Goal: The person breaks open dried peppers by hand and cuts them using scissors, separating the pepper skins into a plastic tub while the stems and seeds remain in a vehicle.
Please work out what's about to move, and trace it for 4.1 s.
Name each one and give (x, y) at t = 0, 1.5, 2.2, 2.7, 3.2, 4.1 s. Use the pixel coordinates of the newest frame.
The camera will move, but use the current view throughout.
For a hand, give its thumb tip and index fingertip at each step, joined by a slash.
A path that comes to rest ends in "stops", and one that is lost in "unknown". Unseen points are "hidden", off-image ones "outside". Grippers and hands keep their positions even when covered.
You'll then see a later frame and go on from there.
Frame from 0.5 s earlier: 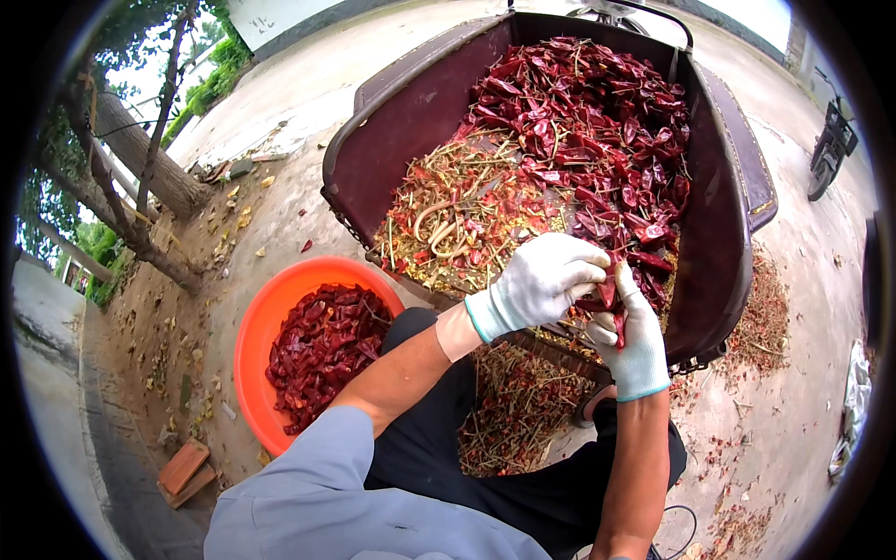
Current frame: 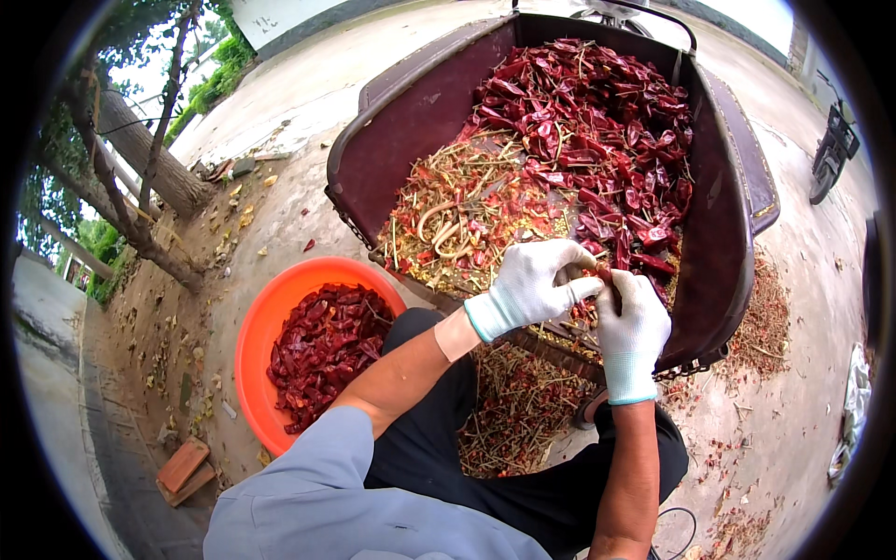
scissors with tan loop handles: (454, 220) (454, 220) (466, 213) (475, 207) (530, 281) (551, 291)
long dark red dried pepper: (610, 287) (590, 292) (602, 289) (606, 290) (597, 296) (591, 298)
left hand: (590, 275)/(589, 260) (584, 275)/(581, 268) (451, 238)/(444, 218) (470, 234)/(468, 197) (539, 298)/(537, 272) (535, 301)/(562, 262)
right hand: (608, 282)/(613, 273) (597, 280)/(596, 264) (613, 262)/(605, 247) (612, 260)/(606, 251) (603, 275)/(602, 261) (591, 297)/(590, 274)

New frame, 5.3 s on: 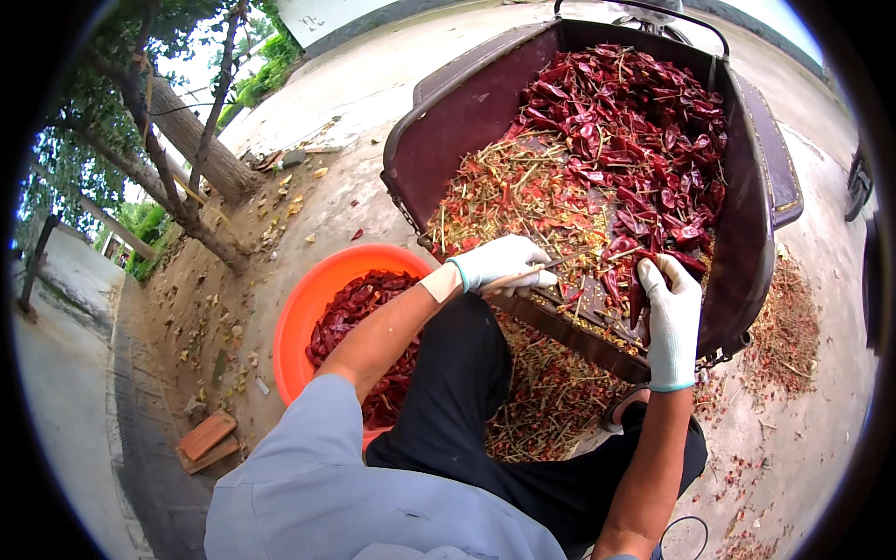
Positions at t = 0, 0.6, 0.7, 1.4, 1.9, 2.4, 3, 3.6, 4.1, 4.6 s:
scissors with tan loop handles: (515, 276) (477, 200) (487, 190) (483, 198) stops
left hand: (558, 280)/(549, 271) (502, 193)/(487, 201) (497, 199)/(479, 193) (550, 237)/(552, 234) (554, 210)/(550, 204) (542, 196)/(539, 191) (556, 195)/(564, 190) (577, 200)/(572, 194) (586, 208)/(590, 196) (593, 212)/(594, 203)
right hand: (646, 257)/(640, 261) (651, 259)/(646, 261) (652, 258)/(646, 259) (643, 260)/(640, 255) (643, 261)/(641, 256) (649, 262)/(647, 259) (653, 262)/(650, 261) (653, 264)/(650, 264) (660, 264)/(657, 261) (661, 264)/(658, 261)

